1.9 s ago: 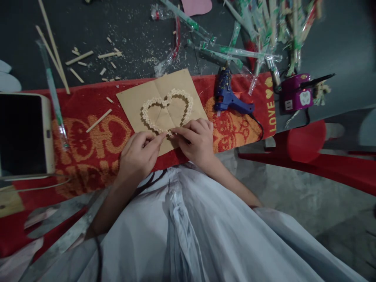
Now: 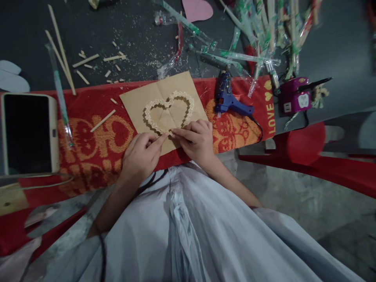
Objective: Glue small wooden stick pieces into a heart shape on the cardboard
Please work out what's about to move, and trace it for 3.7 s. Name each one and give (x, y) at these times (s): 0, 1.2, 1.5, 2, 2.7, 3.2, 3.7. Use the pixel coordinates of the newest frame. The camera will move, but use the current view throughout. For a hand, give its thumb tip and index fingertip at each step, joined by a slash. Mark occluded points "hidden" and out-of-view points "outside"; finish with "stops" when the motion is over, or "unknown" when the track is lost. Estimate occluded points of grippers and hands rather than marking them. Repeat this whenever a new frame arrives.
small wooden stick piece: (170, 133) (169, 134) (169, 135) (169, 134) (170, 134) (176, 142) (176, 141)
left hand: (160, 143)/(167, 138) (159, 147)/(167, 138) (160, 147)/(168, 135) (160, 146)/(168, 135) (159, 146)/(167, 136) (176, 145)/(176, 139) (174, 145)/(174, 142)
right hand: (173, 133)/(170, 131) (173, 134)/(171, 132) (172, 134)/(170, 132) (172, 134)/(170, 132) (172, 135)/(170, 132) (178, 143)/(175, 139) (230, 113)/(232, 98)

